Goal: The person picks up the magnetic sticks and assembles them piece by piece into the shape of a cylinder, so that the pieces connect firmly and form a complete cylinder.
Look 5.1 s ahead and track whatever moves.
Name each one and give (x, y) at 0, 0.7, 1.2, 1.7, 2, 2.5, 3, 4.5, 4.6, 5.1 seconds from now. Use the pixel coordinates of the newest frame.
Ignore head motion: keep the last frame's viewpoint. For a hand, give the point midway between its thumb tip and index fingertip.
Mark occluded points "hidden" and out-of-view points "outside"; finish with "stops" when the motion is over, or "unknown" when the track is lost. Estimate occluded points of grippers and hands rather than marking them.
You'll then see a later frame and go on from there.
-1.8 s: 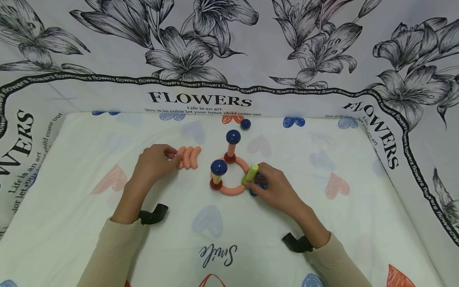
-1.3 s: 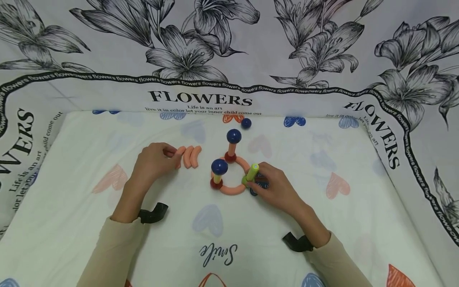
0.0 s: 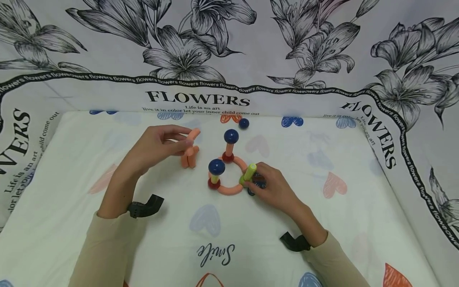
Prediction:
curved salmon magnetic stick: (190, 140) (213, 144) stops
left hand: (186, 137) (208, 141) (209, 142) (207, 139) (208, 143) (214, 152) (202, 167) (210, 187) stops
right hand: (240, 182) (240, 182) (240, 182) (240, 182) (240, 182) (239, 183) (240, 183) (242, 130) (241, 128) (239, 123)

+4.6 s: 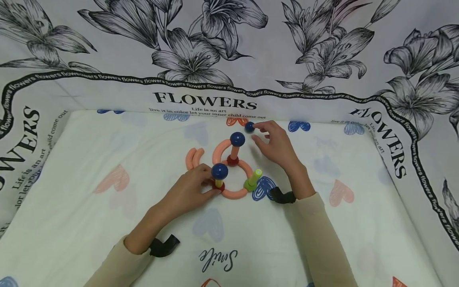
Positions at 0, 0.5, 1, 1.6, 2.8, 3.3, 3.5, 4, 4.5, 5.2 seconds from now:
blue magnetic ball: (249, 127) (250, 127) (250, 127) (251, 132) (264, 159) (261, 163) (260, 165) stops
right hand: (247, 131) (245, 126) (241, 129) (244, 130) (258, 163) (255, 166) (255, 169) stops

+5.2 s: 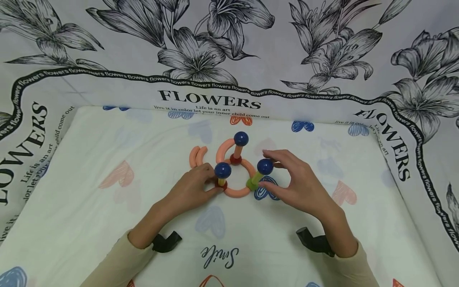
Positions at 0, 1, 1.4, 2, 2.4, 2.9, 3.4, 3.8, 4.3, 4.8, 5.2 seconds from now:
magnetic stick-and-ball frame: (237, 171) (238, 168) (236, 164) (238, 159) (240, 158) (240, 160) (240, 159) (241, 159) (242, 155) stops
curved salmon magnetic stick: (222, 148) (225, 142) (229, 136) (239, 131) (243, 129) (243, 129) (243, 129) (245, 129) (252, 127) stops
blue magnetic ball: (265, 167) (263, 168) (257, 167) (246, 170) (245, 168) (245, 169) (245, 169) (244, 168) (235, 161) (231, 158) (230, 158)
left hand: (217, 189) (217, 181) (216, 171) (218, 160) (218, 155) (217, 173) (239, 185) (237, 186) (229, 180) (225, 178) (225, 175)
right hand: (256, 171) (246, 186) (241, 184) (235, 184) (234, 184) (254, 171) (247, 158) (247, 160) (251, 160) (249, 165) (250, 166)

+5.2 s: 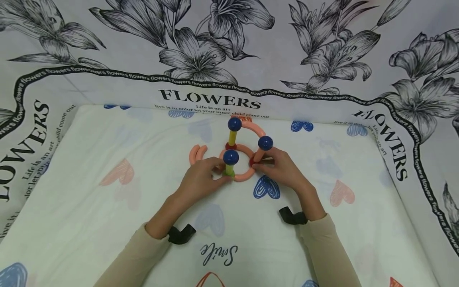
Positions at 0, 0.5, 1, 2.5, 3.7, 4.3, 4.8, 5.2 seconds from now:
curved salmon magnetic stick: (192, 155) (192, 155) (192, 155) (191, 154) (213, 137) (218, 136) stops
left hand: (225, 174) (224, 175) (211, 169) (189, 149) (211, 131) (216, 129) stops

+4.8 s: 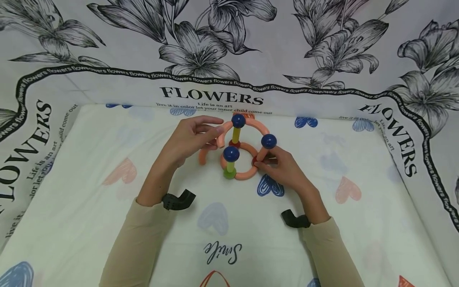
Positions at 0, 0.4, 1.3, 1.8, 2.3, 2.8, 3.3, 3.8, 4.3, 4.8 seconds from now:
curved salmon magnetic stick: (222, 132) (223, 134) (223, 134) (223, 134) (224, 134) (224, 131) (224, 129) (226, 127) stops
blue magnetic ball: (231, 154) (231, 154) (231, 154) (231, 154) (229, 154) (227, 151) (226, 148) (226, 146) (225, 146) (222, 142)
left hand: (217, 126) (218, 126) (208, 143) (228, 178) (227, 174) (226, 173) (224, 170) (223, 167) (220, 166) (218, 162)
right hand: (251, 163) (252, 163) (252, 163) (251, 163) (251, 164) (251, 165) (249, 166) (247, 166) (246, 168) (245, 169)

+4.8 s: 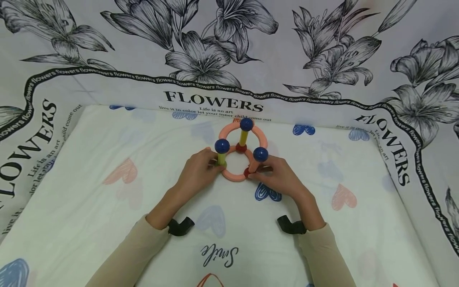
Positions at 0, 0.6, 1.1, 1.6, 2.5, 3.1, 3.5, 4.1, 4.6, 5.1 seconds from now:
curved salmon magnetic stick: (260, 134) (262, 138) (261, 140) (260, 143) (259, 147) (260, 148) (263, 152) (264, 161) (262, 165) (262, 164)
curved salmon magnetic stick: (228, 128) (229, 127) (230, 126) (231, 126) (232, 127) (234, 127) (242, 126) (253, 130) (258, 132) (258, 132)
blue magnetic ball: (222, 146) (221, 144) (220, 141) (219, 140) (217, 138) (218, 137) (224, 133) (234, 131) (237, 130) (238, 130)
left hand: (219, 165) (217, 164) (217, 162) (211, 160) (236, 181) (238, 184) (235, 185) (234, 185) (233, 185) (221, 174)
right hand: (244, 173) (242, 175) (240, 177) (238, 179) (249, 151) (243, 151) (247, 154) (254, 161) (254, 166) (254, 166)

